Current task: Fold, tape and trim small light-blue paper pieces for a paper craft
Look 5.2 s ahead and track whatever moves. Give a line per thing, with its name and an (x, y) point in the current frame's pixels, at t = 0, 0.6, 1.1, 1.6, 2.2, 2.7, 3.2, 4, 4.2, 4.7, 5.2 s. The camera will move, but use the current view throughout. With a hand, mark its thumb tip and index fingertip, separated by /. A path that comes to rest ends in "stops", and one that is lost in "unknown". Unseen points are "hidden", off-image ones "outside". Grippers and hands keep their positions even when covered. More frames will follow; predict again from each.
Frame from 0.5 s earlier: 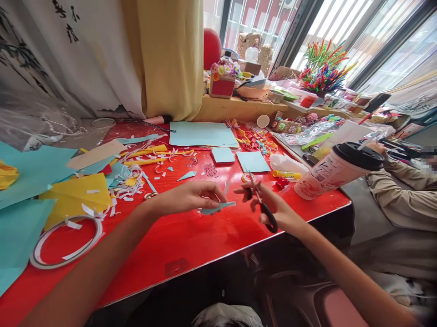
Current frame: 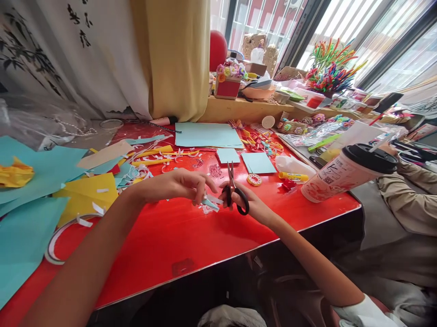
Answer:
black-handled scissors: (234, 190) (246, 187) (253, 179) (229, 176) (222, 181) (223, 181) (223, 181) (222, 181) (223, 182) (238, 174) (232, 175)
folded light-blue paper piece: (210, 203) (214, 197) (206, 182) (207, 168) (211, 172) (212, 173) (212, 173) (213, 173) (213, 174) (188, 183) (199, 178)
thin roll of white tape: hidden (227, 194) (233, 184) (222, 187) stops
left hand: (201, 197)/(198, 206) (212, 187)/(225, 188) (205, 177)/(212, 177) (209, 161)/(206, 153) (211, 164)/(203, 162) (213, 165)/(209, 166) (213, 164)/(208, 166) (212, 166)/(208, 166) (212, 166)/(209, 166) (196, 173)/(194, 175) (204, 170)/(205, 168)
right hand: (230, 195)/(222, 188) (239, 195)/(235, 182) (244, 189)/(243, 177) (222, 183)/(215, 174) (215, 186)/(216, 190) (215, 187)/(220, 194) (216, 188)/(224, 195) (214, 190)/(221, 194) (215, 190)/(222, 194) (233, 171)/(235, 181) (220, 183)/(223, 160)

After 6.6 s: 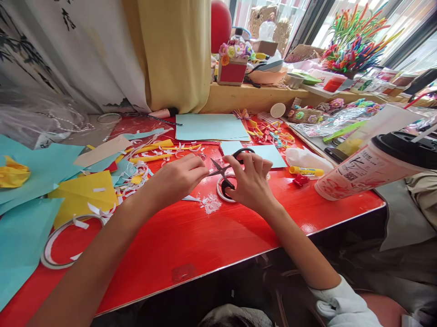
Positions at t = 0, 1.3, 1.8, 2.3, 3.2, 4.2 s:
left hand: (203, 176)/(209, 177) (170, 170)/(169, 172) unknown
right hand: (231, 181)/(226, 159) (227, 188)/(225, 167) stops

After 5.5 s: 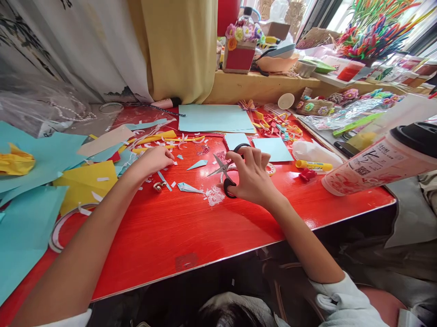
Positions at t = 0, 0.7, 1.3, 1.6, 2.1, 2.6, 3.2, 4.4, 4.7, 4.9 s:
left hand: (174, 164)/(174, 162) (173, 165)/(173, 167) (170, 164)/(170, 165) (166, 164)/(170, 164) (213, 158)/(213, 159) (215, 159)/(216, 158) (220, 154)/(220, 157) (218, 156)/(229, 159) (194, 139)/(213, 139) (186, 139)/(199, 141)
right hand: (226, 181)/(227, 159) (224, 182)/(227, 158) (229, 181)/(226, 159) (229, 181)/(225, 155) (229, 181)/(224, 149) (229, 181)/(224, 151) (227, 179)/(228, 156) (225, 180)/(232, 158) (227, 173)/(231, 157) (226, 170)/(229, 163)

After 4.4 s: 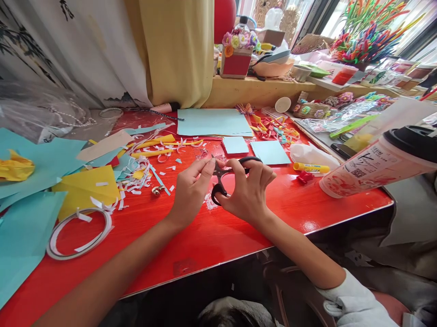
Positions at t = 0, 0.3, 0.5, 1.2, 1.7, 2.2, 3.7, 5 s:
black-handled scissors: (221, 175) (223, 168) (229, 170) (235, 174) (233, 174) (222, 202) (224, 157) (222, 155)
narrow yellow paper strip: hidden hidden hidden hidden hidden hidden (184, 145) (188, 130)
left hand: (215, 161)/(226, 163) (192, 145)/(210, 144) (184, 144)/(197, 146) (184, 147)/(195, 150) (164, 141)/(173, 141) (144, 130)/(154, 136) (176, 117)/(178, 119) (183, 138)/(184, 141)
right hand: (222, 184)/(229, 163) (224, 177)/(229, 161) (223, 174)/(226, 167) (228, 166)/(231, 182) (239, 168)/(221, 180) (222, 218)/(201, 202) (212, 154)/(205, 156) (213, 154)/(209, 162)

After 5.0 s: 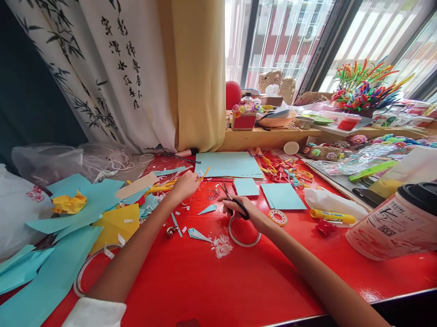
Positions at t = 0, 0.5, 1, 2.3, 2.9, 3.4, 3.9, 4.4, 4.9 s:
black-handled scissors: (232, 202) (234, 200) (237, 197) stops
narrow yellow paper strip: (204, 174) (225, 171) (231, 179) (228, 173) (234, 178) (232, 180) (232, 177) (231, 174) (236, 177)
left hand: (199, 181)/(200, 183) (219, 177)/(218, 177) (228, 181)/(222, 183) (222, 176)/(220, 178) (223, 180)/(223, 177) (220, 178)/(222, 179) (220, 177)/(222, 177) (217, 176)/(220, 175) (222, 178)/(224, 178)
right hand: (224, 201)/(221, 207) (225, 200)/(221, 204) (229, 197)/(236, 207) (229, 201)/(239, 209) (228, 198)/(235, 207) (229, 198)/(233, 205) (228, 198)/(226, 197) (231, 193)/(227, 196) (229, 198)/(230, 203)

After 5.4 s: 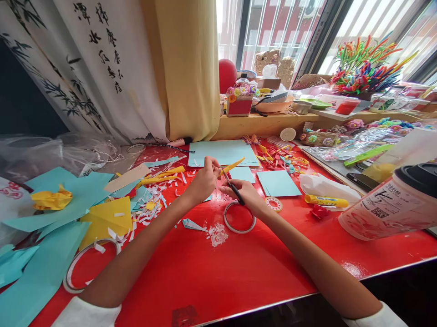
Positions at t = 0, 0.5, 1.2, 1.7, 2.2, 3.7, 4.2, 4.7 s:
narrow yellow paper strip: (231, 166) (235, 168) (227, 162) (228, 164) (227, 163) (230, 162) (231, 167) (221, 165)
left hand: (221, 168)/(218, 168) (221, 170)/(218, 180) (213, 162)/(208, 174) (213, 163)/(208, 174) (212, 163)/(208, 174) (215, 166)/(216, 172) (217, 168)/(218, 174) (206, 160)/(209, 161)
right hand: (222, 189)/(225, 193) (222, 188)/(224, 192) (222, 189)/(221, 195) (221, 191)/(229, 200) (223, 190)/(232, 199) (226, 184)/(230, 195) (224, 187)/(227, 188) (238, 185)/(243, 168)

